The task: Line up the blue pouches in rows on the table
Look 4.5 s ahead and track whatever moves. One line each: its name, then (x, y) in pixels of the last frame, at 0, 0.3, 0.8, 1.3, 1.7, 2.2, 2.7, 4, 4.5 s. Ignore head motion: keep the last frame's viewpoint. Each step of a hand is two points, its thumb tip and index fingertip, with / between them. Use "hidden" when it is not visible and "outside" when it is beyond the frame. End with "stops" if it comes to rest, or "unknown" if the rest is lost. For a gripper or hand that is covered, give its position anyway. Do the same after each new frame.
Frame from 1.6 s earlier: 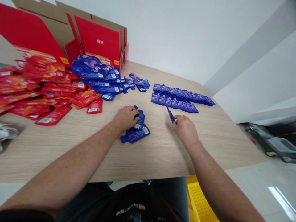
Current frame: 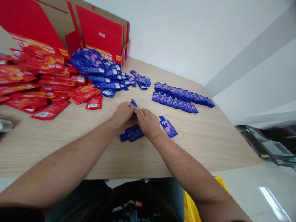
blue pouch: (169, 128) (169, 128) (169, 128) (169, 128) (169, 128) (169, 128) (169, 128) (215, 118) (202, 112)
blue pouch: (137, 110) (143, 107) (174, 114) (207, 114) (198, 110) (196, 110) (196, 108) (196, 108) hidden
right hand: (137, 116)/(134, 112) (151, 110)/(151, 108) (181, 116)/(181, 119) (213, 117)/(212, 117) (202, 113)/(201, 114) (201, 112)/(200, 113) (197, 112)/(196, 113) (219, 120)/(217, 121) (204, 112)/(203, 113)

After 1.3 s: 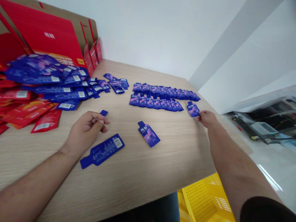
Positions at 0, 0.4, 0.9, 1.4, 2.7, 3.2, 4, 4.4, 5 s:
blue pouch: (149, 134) (149, 134) (149, 134) (149, 134) (201, 113) (188, 108) stops
blue pouch: (193, 110) (184, 107) (182, 107) (181, 106) (181, 106) hidden hidden hidden hidden
left hand: (105, 121)/(105, 120) (107, 122)/(105, 121) (107, 123)/(105, 121) (108, 124)/(106, 121) (108, 124)/(106, 123) (104, 126)/(103, 125) (108, 125)/(106, 125) (103, 121)/(104, 119) (119, 144)/(120, 137)
right hand: (198, 112)/(198, 112) (188, 109)/(187, 110) (187, 109)/(186, 110) (182, 110)/(181, 111) (206, 115)/(203, 116) (190, 108)/(189, 109) (191, 107)/(191, 108) (177, 116)/(176, 115) (123, 146)/(124, 133)

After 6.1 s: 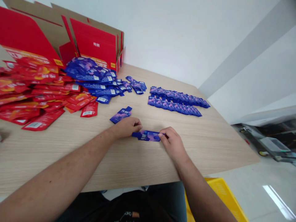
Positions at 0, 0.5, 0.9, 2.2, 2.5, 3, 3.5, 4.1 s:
blue pouch: (148, 136) (187, 120) (205, 112) (200, 112) stops
blue pouch: (121, 115) (121, 115) (121, 115) (121, 115) (126, 113) (127, 118) (145, 120) (171, 121)
left hand: (141, 128)/(139, 130) (142, 128)/(139, 131) (141, 128)/(137, 132) (141, 124)/(138, 127) (126, 111)/(123, 104) (129, 116)/(126, 114) (145, 116)/(140, 119) (149, 124)/(145, 125)

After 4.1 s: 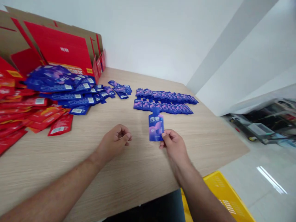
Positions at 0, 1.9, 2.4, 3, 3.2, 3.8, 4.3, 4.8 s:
blue pouch: (156, 126) (191, 110) stops
bunch of blue pouches: (65, 86) (65, 86) (65, 86) (65, 86) (67, 85) (73, 88) (82, 98) (85, 110)
left hand: (131, 134)/(128, 135) (129, 135)/(127, 136) (126, 133)/(126, 134) (107, 114)/(108, 111) (89, 94)/(84, 84) (98, 97)/(90, 86) (107, 107)/(103, 96) (103, 123)/(106, 115)

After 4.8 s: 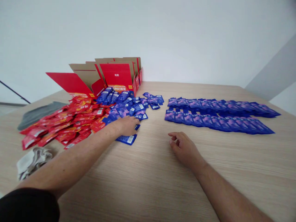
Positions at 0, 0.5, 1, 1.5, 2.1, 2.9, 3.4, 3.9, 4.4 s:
small bunch of blue pouches: (155, 101) (156, 101) (155, 103) (152, 115) (151, 139) (151, 159) stops
blue pouch: hidden hidden hidden hidden (160, 131) (168, 152) stops
left hand: (136, 131)/(139, 124) (161, 101)/(161, 96) (163, 104)/(162, 100) (160, 116)/(161, 110) (161, 146)/(164, 135) (161, 168)/(164, 146) (159, 168)/(162, 145) (158, 168)/(163, 144) (158, 166)/(162, 143)
right hand: (172, 141)/(168, 135) (172, 142)/(167, 136) (171, 143)/(167, 136) (172, 141)/(167, 135) (172, 138)/(169, 132) (171, 149)/(169, 136) (164, 167)/(161, 141) (170, 157)/(169, 138) (169, 145)/(170, 136)

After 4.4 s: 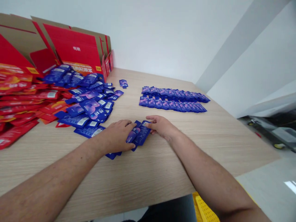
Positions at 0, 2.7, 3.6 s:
small bunch of blue pouches: (125, 141) hidden (120, 145)
blue pouch: (143, 133) (206, 108) (206, 108)
blue pouch: (132, 136) hidden (139, 127)
right hand: (143, 126)/(143, 119) (216, 113)/(213, 108) (148, 126)/(147, 125)

